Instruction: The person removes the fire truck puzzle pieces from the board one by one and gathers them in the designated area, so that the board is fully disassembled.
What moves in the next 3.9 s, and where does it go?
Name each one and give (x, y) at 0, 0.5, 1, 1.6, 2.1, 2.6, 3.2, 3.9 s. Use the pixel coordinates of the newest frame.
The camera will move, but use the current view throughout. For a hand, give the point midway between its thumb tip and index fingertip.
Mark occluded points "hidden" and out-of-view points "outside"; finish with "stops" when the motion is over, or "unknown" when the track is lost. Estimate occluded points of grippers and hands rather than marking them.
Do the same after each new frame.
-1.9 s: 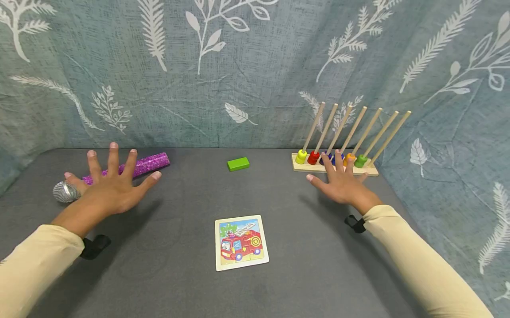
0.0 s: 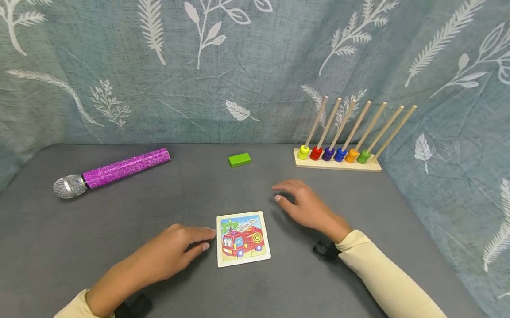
left hand: (204, 237) (222, 252) (225, 256) stops
right hand: (263, 191) (247, 202) (235, 211) (230, 213) (221, 216) (220, 217) stops

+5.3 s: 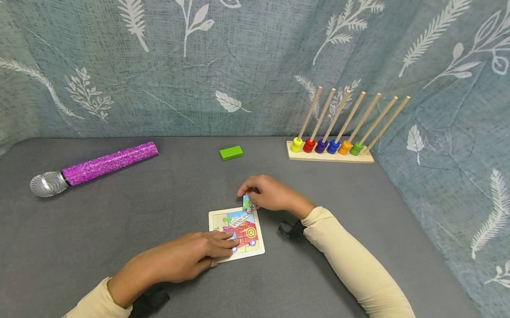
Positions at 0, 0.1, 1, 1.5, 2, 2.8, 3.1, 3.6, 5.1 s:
puzzle corner piece with green tree and sky: (248, 202) (251, 202) (269, 197) (272, 194) stops
right hand: (235, 195) (238, 195) (257, 192) (261, 190) (261, 188) (254, 187) (247, 193) (235, 206) (219, 217)

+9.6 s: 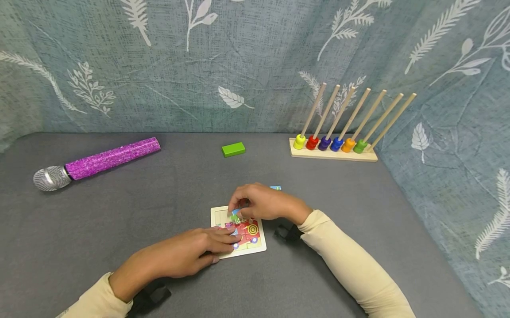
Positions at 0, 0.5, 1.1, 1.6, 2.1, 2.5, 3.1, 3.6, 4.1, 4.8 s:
puzzle edge piece with green tab and sky: (237, 216) (237, 215) (238, 211) (247, 204) (264, 197) (276, 189) (289, 185) (292, 189) stops
right hand: (226, 212) (225, 211) (227, 206) (234, 197) (250, 190) (261, 184) (275, 179) stops

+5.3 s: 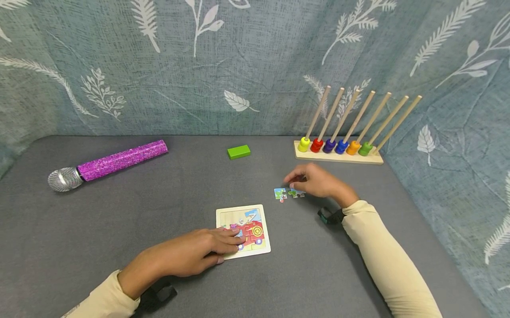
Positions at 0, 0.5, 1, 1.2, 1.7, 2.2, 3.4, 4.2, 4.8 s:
puzzle corner piece with ladder and red tab: (253, 215) (253, 215) (253, 215) (253, 215) (253, 215) (253, 215) (253, 216) (258, 218) (267, 215)
right hand: (278, 183) (268, 186) (257, 196) (253, 200) (246, 208) (244, 212) (241, 218) (245, 215) (254, 209)

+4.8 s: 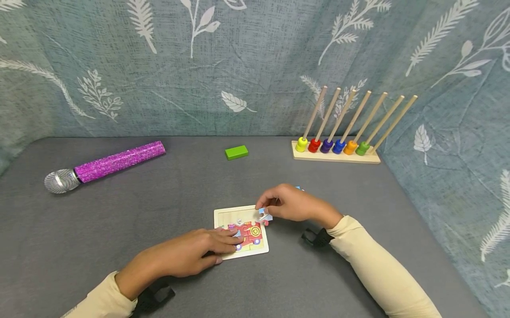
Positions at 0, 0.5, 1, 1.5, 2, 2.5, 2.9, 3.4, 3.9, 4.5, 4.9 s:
puzzle corner piece with ladder and red tab: (265, 215) (277, 211) (289, 201) (300, 193) (308, 187) (312, 189) (311, 189) (312, 190) (313, 192) (313, 192) hidden
right hand: (252, 209) (262, 204) (275, 195) (286, 186) (294, 182) (298, 183) (297, 183) (297, 184) (295, 177) (280, 184) (267, 186)

